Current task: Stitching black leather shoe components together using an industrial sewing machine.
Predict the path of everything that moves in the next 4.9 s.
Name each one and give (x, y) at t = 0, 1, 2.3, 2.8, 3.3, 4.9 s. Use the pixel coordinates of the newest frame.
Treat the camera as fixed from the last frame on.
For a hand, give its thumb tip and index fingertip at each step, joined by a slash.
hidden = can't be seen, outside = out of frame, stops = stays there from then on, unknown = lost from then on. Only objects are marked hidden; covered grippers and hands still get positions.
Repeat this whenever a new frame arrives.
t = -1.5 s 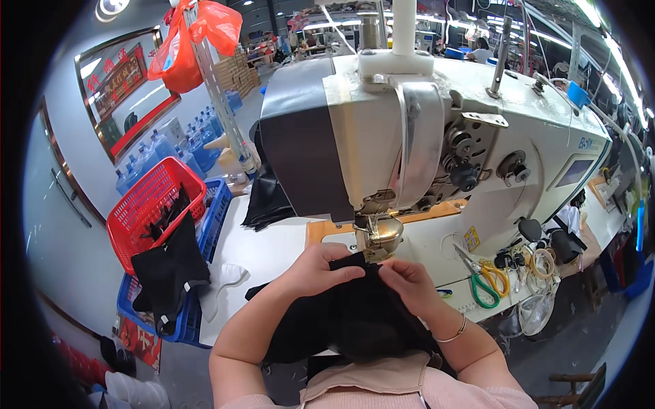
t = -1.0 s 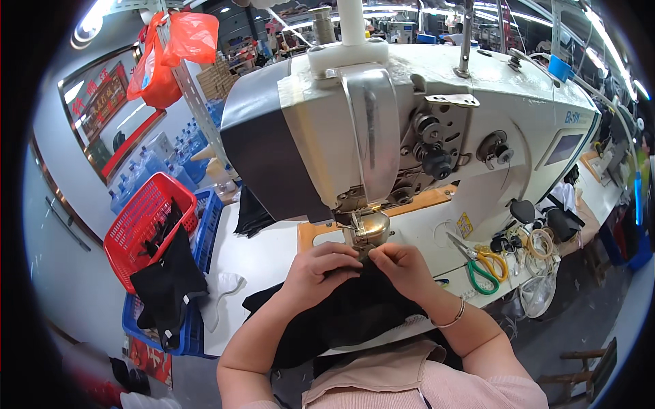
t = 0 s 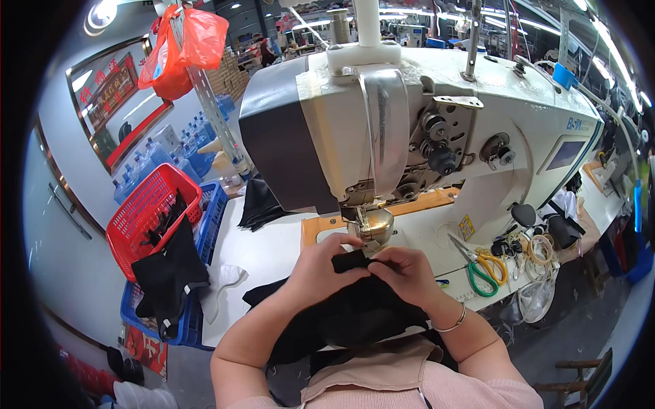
black leather shoe upper: (338, 315) (338, 295) (339, 283) (337, 277) (320, 275) (315, 259)
left hand: (364, 268)/(359, 241) (361, 240)/(363, 217) (363, 239)/(369, 197) (351, 249)/(336, 218) (370, 319)/(381, 306) (362, 285)/(375, 275)
right hand: (371, 267)/(371, 263) (375, 245)/(368, 247) (375, 250)/(368, 249) (381, 282)/(380, 280) (387, 321)/(382, 321) (399, 243)/(377, 229)

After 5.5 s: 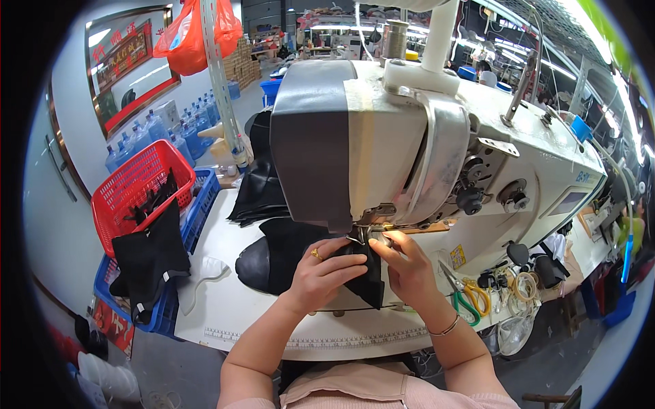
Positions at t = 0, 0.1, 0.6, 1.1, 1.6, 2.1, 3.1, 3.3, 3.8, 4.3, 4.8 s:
black leather shoe upper: (295, 256) (294, 254) (293, 253) (289, 248) (286, 247) (285, 241) (274, 317) (289, 343) (315, 348) (319, 337) (314, 312)
left hand: (343, 275)/(363, 267) (342, 274)/(363, 266) (346, 271)/(362, 265) (344, 256)/(359, 252) (338, 247)/(349, 239) (297, 219)/(311, 220) (209, 281)/(202, 253) (294, 329)/(304, 302) (325, 323)/(318, 304) (309, 281)/(313, 274) (352, 207)/(357, 181)
right hand: (393, 260)/(375, 242) (393, 261)/(375, 242) (385, 281)/(377, 275) (385, 271)/(378, 260) (385, 259)/(376, 246) (386, 260)/(377, 245) (316, 318)/(308, 304) (326, 333)/(315, 323) (355, 339)/(343, 320) (338, 317)/(344, 314) (359, 262)/(352, 262)

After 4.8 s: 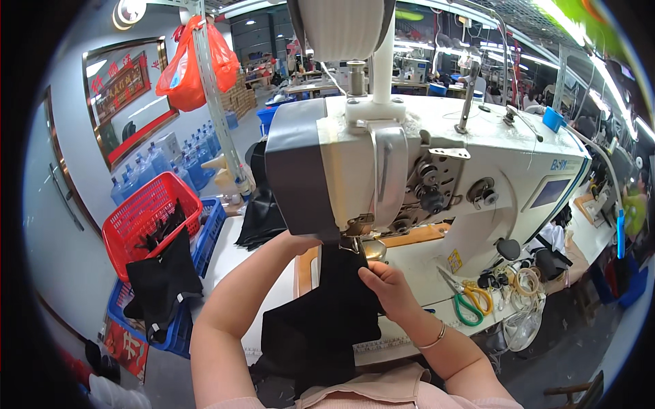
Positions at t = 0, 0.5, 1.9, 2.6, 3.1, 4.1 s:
black leather shoe upper: (322, 322) (319, 318) (309, 315) (316, 305) (312, 298) (300, 273)
left hand: (350, 223)/(353, 200) (347, 207)/(356, 196) (347, 345)/(358, 332) (354, 353)/(363, 347) (353, 341)/(363, 333) (346, 294)/(358, 284)
right hand: (361, 273)/(354, 274) (361, 274)/(355, 276) (365, 329)/(363, 340) (388, 263)/(375, 251) stops

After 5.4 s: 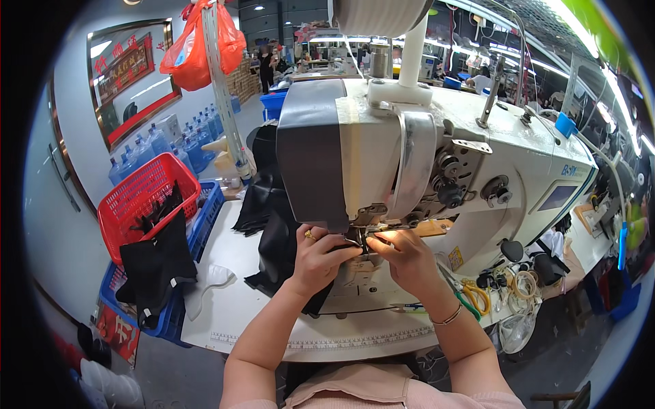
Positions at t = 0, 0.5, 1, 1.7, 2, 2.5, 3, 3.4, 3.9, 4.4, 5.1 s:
black leather shoe upper: (283, 256) (278, 255) (241, 256) (199, 157) (264, 158) (263, 188) stops
black leather shoe upper: (158, 264) (158, 264) (158, 264) (158, 264) (158, 264) (158, 264) (150, 272) (152, 266) (109, 261) (293, 315) (324, 311)
left hand: (342, 252)/(357, 251) (342, 244)/(342, 235) (274, 202)/(276, 205) (198, 144)/(197, 135) (304, 142)/(296, 135) (257, 188)/(251, 176) (170, 253)/(169, 254) (192, 284)/(185, 264) (127, 220)/(129, 208) (340, 291)/(328, 277) (357, 284)/(351, 274)
right hand: (389, 253)/(374, 240) (394, 257)/(377, 244) (418, 311)/(412, 304) (234, 216)/(242, 182) (316, 168)/(291, 162) (298, 219)/(309, 220) (306, 317)/(302, 314) (313, 331)/(307, 329) (320, 334)/(318, 319) (342, 309)/(339, 305) (363, 292)/(360, 285)

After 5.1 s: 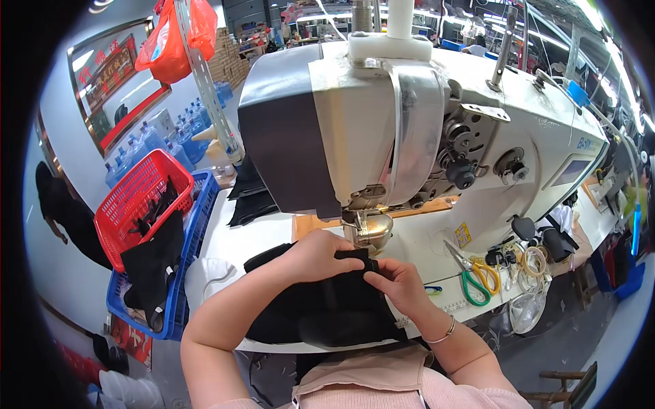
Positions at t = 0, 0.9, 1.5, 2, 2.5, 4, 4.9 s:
black leather shoe upper: (322, 305) (317, 315) (312, 315) (305, 314) (277, 304) (286, 315) (318, 306)
left hand: (359, 270)/(352, 258) (350, 274)/(343, 267) (346, 285)/(350, 278) (337, 294)/(341, 289) (304, 304)/(313, 303) (312, 286)/(317, 281) (354, 246)/(359, 231)
right hand: (366, 277)/(362, 269) (358, 282)/(355, 272) (364, 287)/(360, 273) (361, 297)/(354, 286) (340, 295)/(335, 288) (330, 292)/(329, 277) (369, 257)/(362, 255)

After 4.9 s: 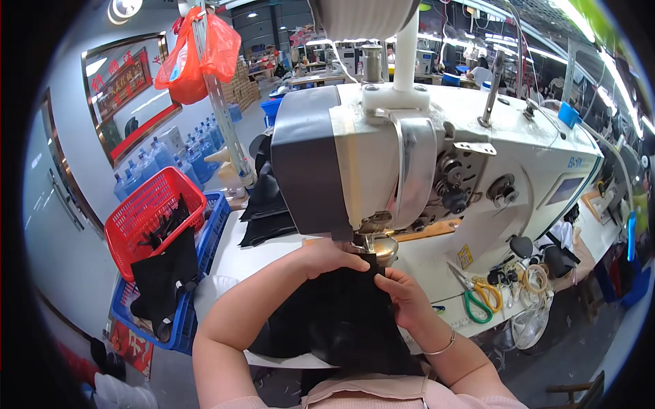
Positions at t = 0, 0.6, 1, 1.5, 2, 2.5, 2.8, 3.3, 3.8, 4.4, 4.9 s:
black leather shoe upper: (333, 319) (335, 311) (335, 310) (337, 307) (333, 300) (320, 292) (323, 299) (321, 293) (319, 284) (309, 269) (305, 266)
left hand: (365, 267)/(369, 253) (368, 261)/(376, 225) (369, 260)/(375, 236) (370, 253)/(374, 220) (362, 228)/(363, 201) (370, 343)/(386, 330) (377, 346)/(390, 336) (380, 345)/(390, 337) (372, 324)/(383, 315) (356, 289)/(372, 286) (358, 274)/(372, 273)
right hand: (378, 278)/(372, 275) (380, 267)/(368, 268) (380, 270)/(370, 270) (379, 272)/(369, 271) (377, 276)/(368, 274) (383, 325)/(375, 326) (405, 267)/(399, 256) (403, 264)/(385, 252) stops

